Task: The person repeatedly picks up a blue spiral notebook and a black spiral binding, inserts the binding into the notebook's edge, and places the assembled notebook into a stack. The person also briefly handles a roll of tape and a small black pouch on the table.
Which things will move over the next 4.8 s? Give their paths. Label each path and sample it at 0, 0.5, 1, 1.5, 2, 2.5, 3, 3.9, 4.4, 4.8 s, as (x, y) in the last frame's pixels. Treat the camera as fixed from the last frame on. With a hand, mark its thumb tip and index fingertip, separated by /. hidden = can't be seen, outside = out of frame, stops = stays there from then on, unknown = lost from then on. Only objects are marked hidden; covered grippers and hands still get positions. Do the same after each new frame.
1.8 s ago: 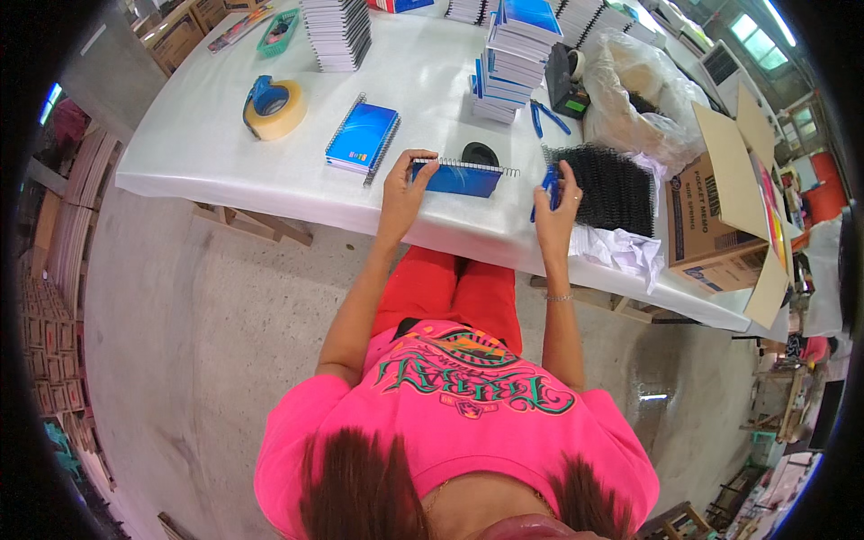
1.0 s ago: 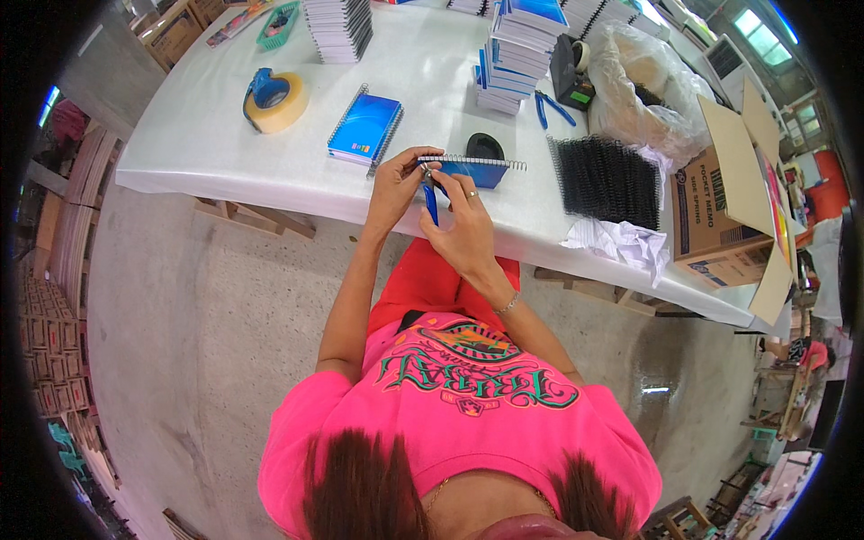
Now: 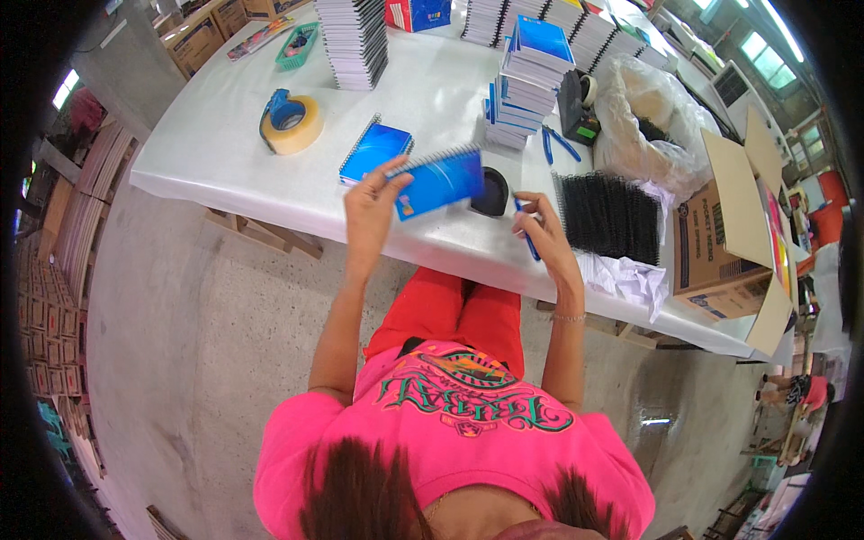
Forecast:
blue spiral notebook: (439, 184) (373, 128) (379, 162) (379, 163) (377, 154) stops
blue spiral notebook: (543, 39) (543, 39) (543, 39) (543, 39) (543, 39) (547, 40) (543, 97) (467, 205) (464, 204) (461, 201)
blue-handled pliers: (527, 228) (540, 206) stops
small black pouch: (490, 192) (498, 184) (512, 180) stops
black spiral binding coil: hidden hidden hidden hidden hidden hidden hidden (656, 234) (669, 232) (588, 235)
left hand: (408, 178)/(406, 160) (364, 82)/(387, 72) (412, 131)/(423, 139) (409, 135)/(422, 139) (403, 134)/(420, 134) (432, 127)/(456, 122) (510, 109)/(544, 83) (441, 206)/(471, 190) (501, 224)/(473, 195) (499, 214)/(473, 194)
right hand: (517, 218)/(516, 200) (484, 203)/(496, 169) (539, 203)/(546, 187) (537, 215)/(541, 203) (589, 123)/(585, 115) (556, 48)/(553, 57) (563, 116)/(562, 94) (652, 254)/(658, 254) (673, 244)/(677, 244) (604, 210)/(605, 196)

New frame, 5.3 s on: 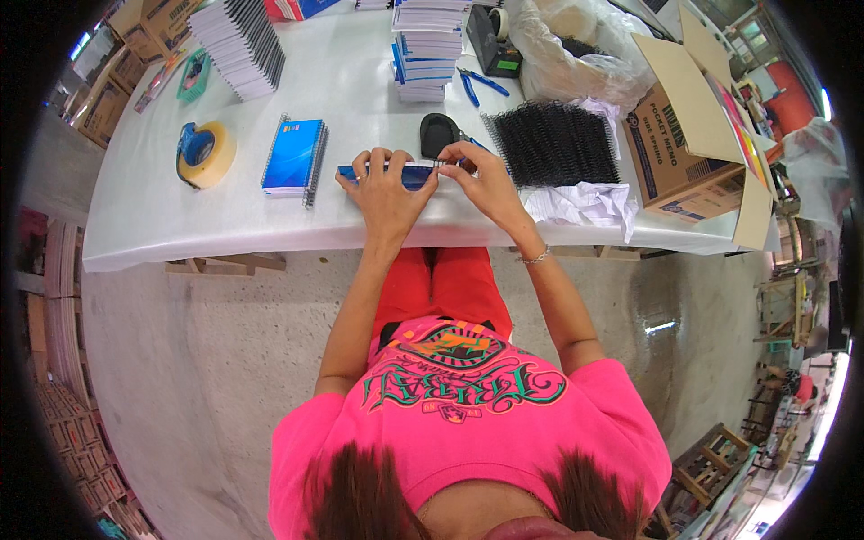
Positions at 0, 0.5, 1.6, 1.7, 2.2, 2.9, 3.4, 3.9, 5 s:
small black pouch: (439, 134) (439, 134) (439, 134) (439, 134) (440, 126) (431, 164) (425, 170) (415, 178) (396, 172)
black spiral binding coil: (459, 167) (456, 169) (444, 163) (445, 167) (465, 188) (455, 197) (453, 192) (443, 205) (417, 186)
left hand: (431, 175)/(407, 162) (432, 175)/(406, 164) (401, 164)/(362, 140) (401, 173)/(365, 150) (394, 181)/(361, 162) (402, 187)/(365, 152) (402, 192)/(365, 145) (407, 199)/(352, 135) (404, 195)/(365, 141)
right hand: (443, 169)/(444, 158) (446, 168)/(442, 164) (430, 161)/(433, 158) (434, 162)/(433, 156) (454, 169)/(450, 154) (446, 177)/(438, 168) (438, 183)/(434, 173) (432, 182)/(422, 172) (415, 178)/(401, 171)

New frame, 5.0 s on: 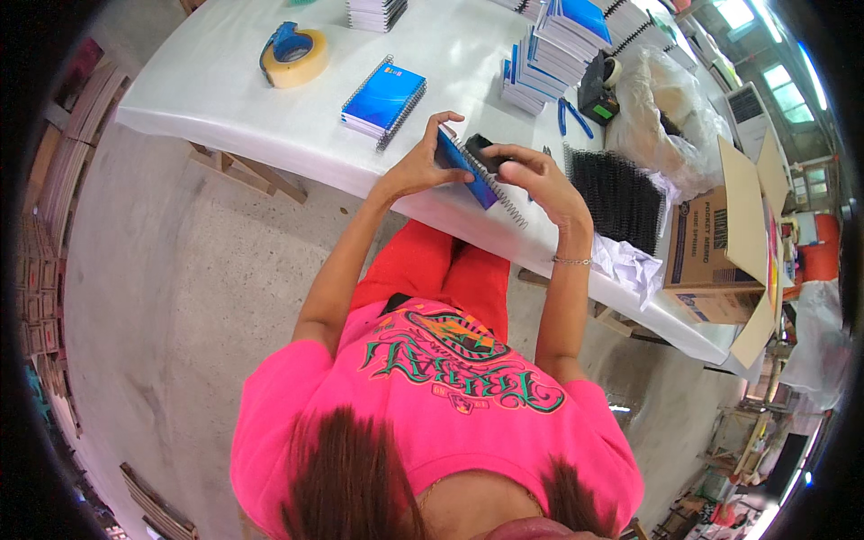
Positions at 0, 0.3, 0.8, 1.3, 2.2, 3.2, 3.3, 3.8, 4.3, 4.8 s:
blue spiral notebook: (467, 167) (467, 168) (470, 166) (473, 167) (476, 167) (473, 168) (473, 171) (473, 146) (471, 156) (480, 154)
blue-handled pliers: (545, 162) (545, 162) (545, 162) (545, 162) (545, 162) (545, 162) (545, 162) (541, 166) (498, 170) (456, 182)
small black pouch: (485, 153) (471, 147) (473, 140) (483, 140) (499, 130) (476, 135) (475, 137) (523, 114) stops
black spiral binding coil: (486, 175) (486, 183) (485, 173) (488, 171) (494, 167) (488, 165) (489, 168) (483, 133) (484, 142) (486, 140)
left hand: (472, 179)/(456, 113) (470, 182)/(458, 116) (472, 179)/(461, 115) (467, 161)/(462, 116) (466, 154)/(467, 117) (464, 145)/(467, 111) (462, 147)/(465, 111) (453, 138)/(449, 124) (456, 148)/(451, 136) (449, 152)/(452, 137)
right hand: (499, 166)/(484, 155) (485, 158)/(475, 147) (477, 147)/(473, 141) (510, 137)/(482, 137) (523, 129)/(493, 129) (484, 144)/(476, 141) (485, 144)/(477, 138) (519, 176)/(551, 157) (479, 193)/(507, 150) (443, 208)/(455, 165)

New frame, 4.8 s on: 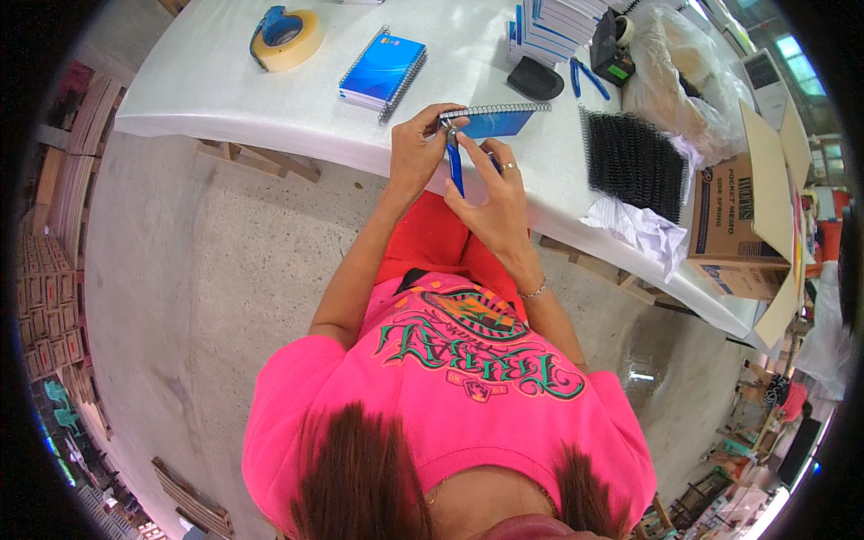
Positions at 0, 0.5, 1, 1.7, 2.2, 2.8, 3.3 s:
blue spiral notebook: (491, 123) (494, 118) (390, 47) (384, 63) (385, 66) (388, 59) (388, 59)
blue-handled pliers: (463, 155) (487, 160) (556, 143) (556, 142) (562, 143) (570, 146) (570, 145)
black spiral binding coil: (497, 108) (490, 104) (372, 24) (360, 51) (361, 53) (370, 41) (370, 41)
left hand: (458, 123)/(460, 107) (455, 126)/(465, 110) (360, 46)/(348, 46) (352, 68)/(344, 71) (378, 64)/(338, 50) (412, 100)/(378, 36) (415, 92)/(373, 39)
right hand: (454, 182)/(464, 136) (501, 152)/(465, 138) (545, 148)/(559, 128) (544, 148)/(558, 128) unknown

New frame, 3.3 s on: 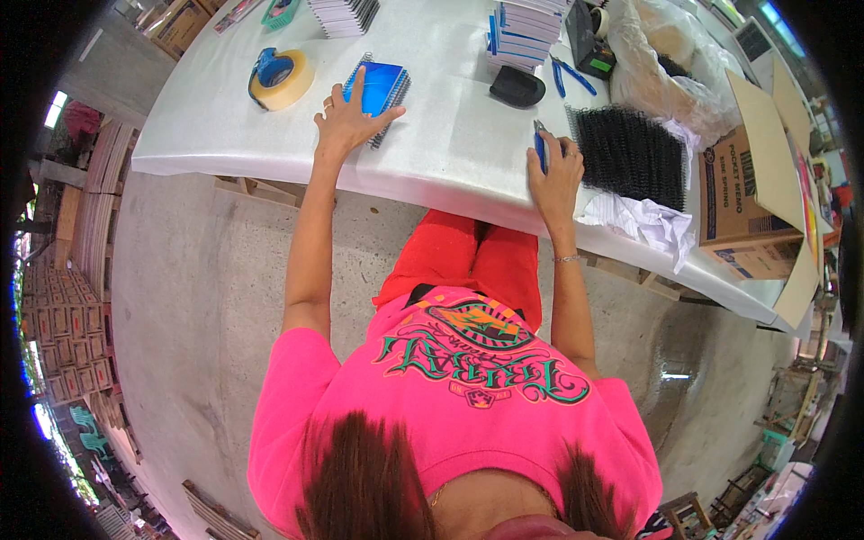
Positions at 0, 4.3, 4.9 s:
blue spiral notebook: hidden outside (492, 61)
right hand: (532, 154)/(546, 133) outside (518, 68)/(519, 43)

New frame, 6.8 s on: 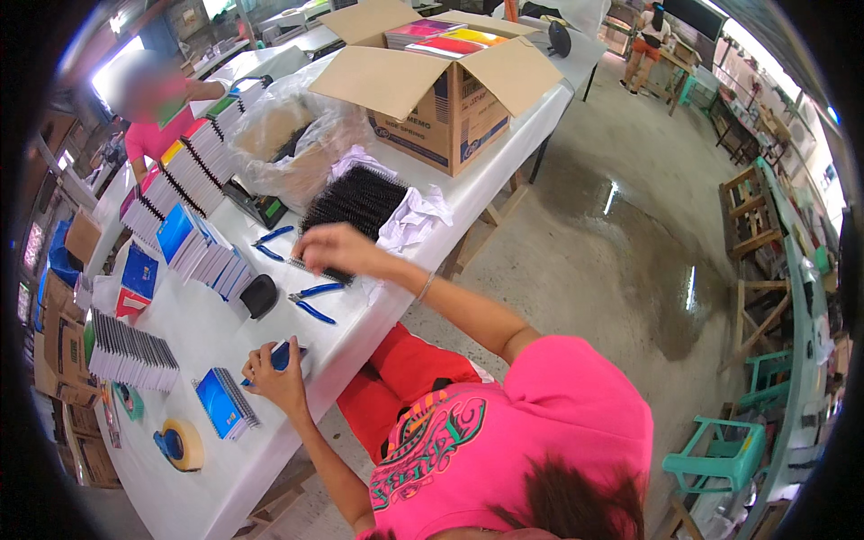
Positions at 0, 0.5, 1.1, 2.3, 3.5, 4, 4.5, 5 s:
small black pouch: (259, 294) (259, 294) (259, 294) (259, 294) (297, 336) (295, 331) (294, 341) (286, 335)
black spiral binding coil: (311, 265) (296, 336) (302, 327) (300, 329) (330, 346) (321, 347) stops
left hand: (291, 347)/(276, 351) (288, 352)/(279, 351) (295, 344)/(285, 342) (275, 354)/(245, 364) (296, 366)/(256, 366) (300, 363)/(242, 357) (298, 364)/(247, 356) (302, 362)/(254, 354)
right hand: (306, 259)/(297, 256) (294, 340)/(283, 334) (299, 327)/(293, 329) (284, 333)/(289, 330) (302, 339)/(307, 333) (301, 327)/(309, 328) (297, 338)/(310, 333) (286, 326)/(300, 330)

